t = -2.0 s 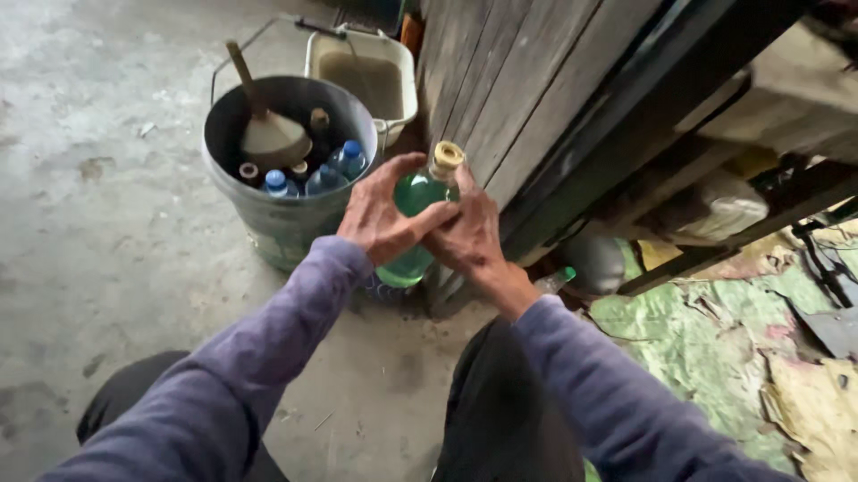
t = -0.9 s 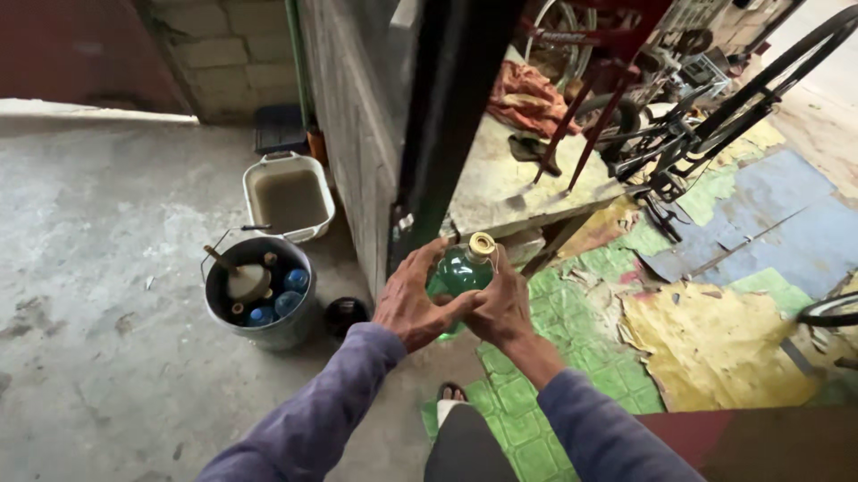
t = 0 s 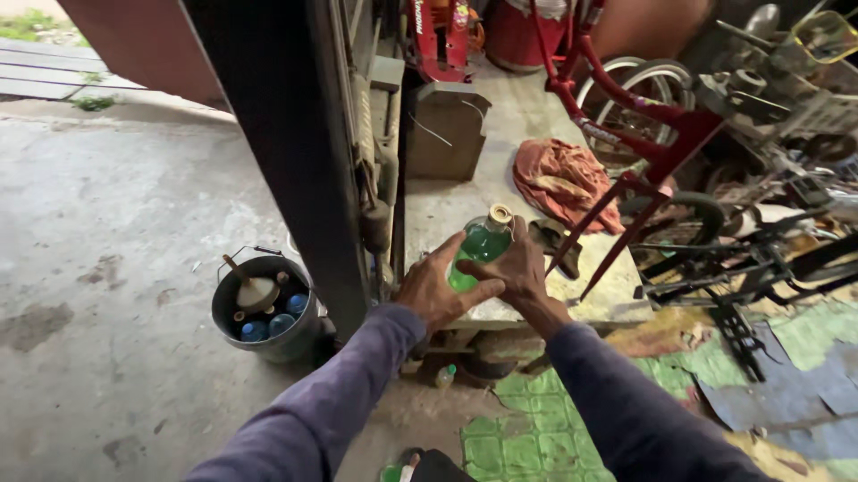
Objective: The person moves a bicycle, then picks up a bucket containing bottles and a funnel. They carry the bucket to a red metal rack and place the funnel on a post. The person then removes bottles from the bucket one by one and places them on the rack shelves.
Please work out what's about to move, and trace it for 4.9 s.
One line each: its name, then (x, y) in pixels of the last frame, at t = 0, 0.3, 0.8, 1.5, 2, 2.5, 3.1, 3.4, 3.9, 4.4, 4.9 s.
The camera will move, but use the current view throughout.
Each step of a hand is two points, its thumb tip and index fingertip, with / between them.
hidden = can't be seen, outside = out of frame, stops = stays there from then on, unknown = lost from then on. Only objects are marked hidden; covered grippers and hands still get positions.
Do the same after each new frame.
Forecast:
glass bottle of green liquid: (480, 249) (470, 217) (474, 204) (455, 184) (446, 181) stops
left hand: (498, 291)/(458, 232) (494, 247)/(455, 202) (494, 230)/(452, 188) (492, 187)/(445, 165) (485, 185)/(439, 165) (488, 192)/(442, 175) (480, 266)/(452, 244) (418, 317)/(404, 299) (275, 374)/(279, 367) (193, 332)/(197, 330) (161, 273)/(166, 273)
right hand: (460, 265)/(496, 228) (456, 231)/(487, 199) (456, 212)/(489, 181) (452, 177)/(476, 153) (443, 168)/(469, 148) (452, 181)/(478, 146) (456, 248)/(467, 254) (406, 316)/(416, 314) (298, 365)/(321, 372) (205, 334)/(225, 334) (183, 269)/(204, 273)

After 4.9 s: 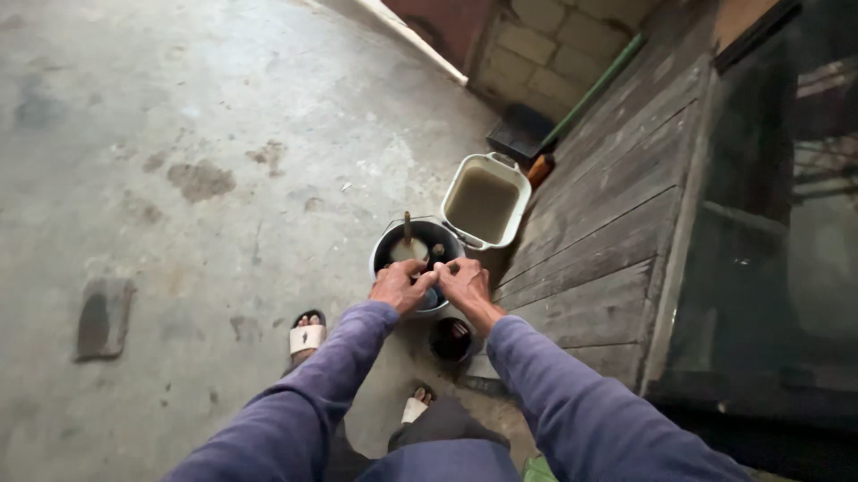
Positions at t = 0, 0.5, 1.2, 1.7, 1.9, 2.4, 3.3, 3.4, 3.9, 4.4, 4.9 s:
grey bucket of bottles: (416, 264) (416, 264) (416, 264) (421, 267) (412, 272) (394, 298) outside outside outside outside outside
left hand: (434, 273)/(425, 265) (412, 204)/(410, 198) (402, 216)/(398, 213) (406, 228)/(401, 225) (408, 221)/(406, 222) (410, 277)/(432, 268) outside outside outside outside outside
right hand: (437, 264)/(446, 271) (426, 213)/(436, 221) (430, 229)/(448, 216) (407, 250)/(426, 250) (397, 256)/(413, 254) (378, 279)/(394, 278) outside outside outside outside outside

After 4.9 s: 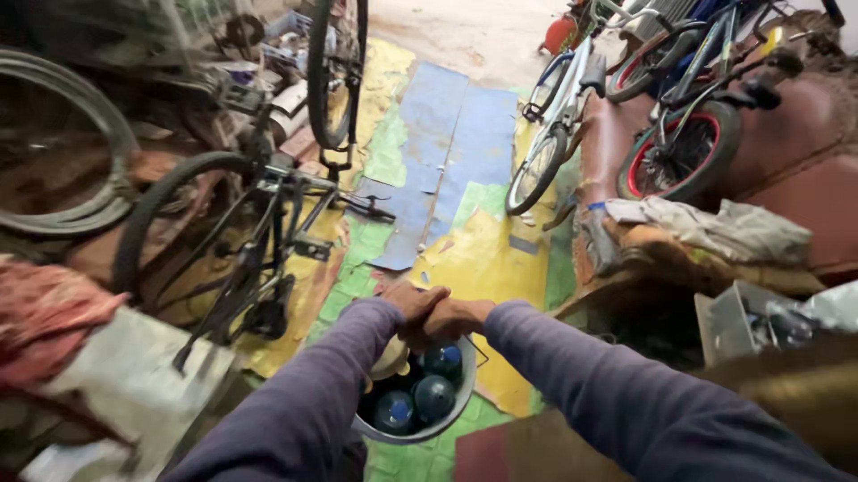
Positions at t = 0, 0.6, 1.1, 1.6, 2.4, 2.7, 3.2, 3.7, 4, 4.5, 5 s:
grey bucket of bottles: (410, 372) (455, 165) (502, 63) (497, 21) outside outside outside outside outside outside outside
left hand: (442, 306)/(444, 292) (462, 167)/(478, 148) (500, 72)/(504, 67) (508, 21)/(507, 26) outside outside outside outside outside outside outside
right hand: (422, 343)/(432, 340) (460, 164)/(472, 162) (496, 67)/(499, 65) (497, 26)/(504, 26) outside outside outside outside outside outside outside

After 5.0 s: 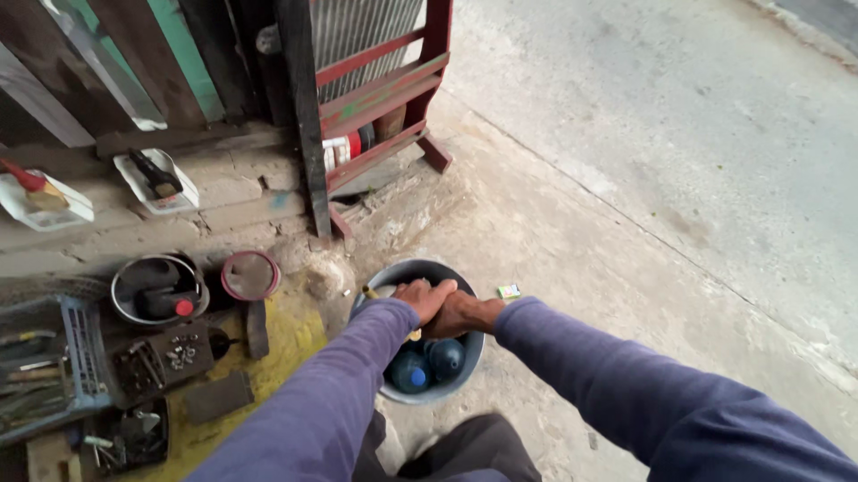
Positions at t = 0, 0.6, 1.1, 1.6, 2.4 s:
grey bucket of bottles: (417, 332) (434, 252) (428, 237) (416, 234) (411, 237)
left hand: (454, 284)/(432, 288) (442, 216)/(434, 216) (427, 190)/(418, 212) (417, 197)/(408, 208) (405, 210)/(403, 222)
right hand: (429, 336)/(428, 329) (441, 253)/(432, 252) (429, 234)/(416, 235) (420, 234)/(410, 235) (414, 240)/(407, 242)

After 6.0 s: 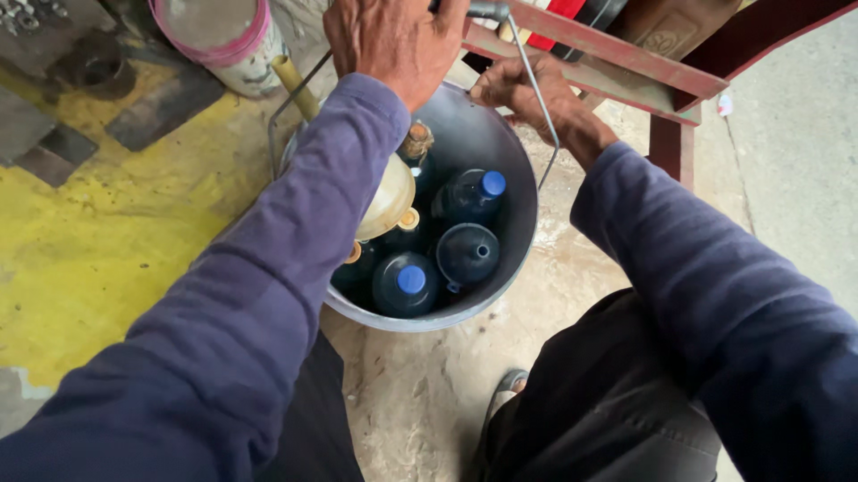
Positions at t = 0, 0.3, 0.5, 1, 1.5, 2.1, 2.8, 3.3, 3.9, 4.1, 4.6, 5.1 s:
cream plastic funnel: (382, 191) (382, 191) (382, 191) (382, 191) (382, 191) (382, 191) (382, 191) (389, 208) (371, 172) (372, 103) outside outside
right hand: (483, 90)/(482, 95) (486, 87)/(482, 91) (486, 87)/(485, 93) (555, 144)/(555, 145) (636, 343)/(637, 332) (634, 334)/(653, 290) (527, 53)/(510, 32) (448, 123)/(448, 120) (453, 112)/(436, 106) (451, 49)/(446, 48) outside outside

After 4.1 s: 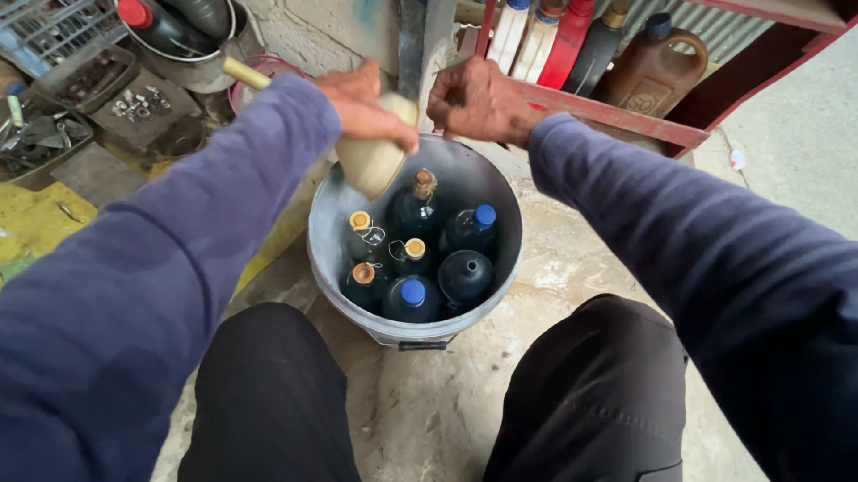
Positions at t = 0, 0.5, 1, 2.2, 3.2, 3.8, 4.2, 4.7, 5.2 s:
cream plastic funnel: (371, 145) (395, 64) (399, 29) outside hidden hidden hidden hidden hidden
left hand: (406, 151)/(364, 87) (401, 41)/(372, 18) outside outside unknown
right hand: (436, 112)/(433, 112) (446, 36)/(439, 50) (469, 39)/(465, 39) outside unknown

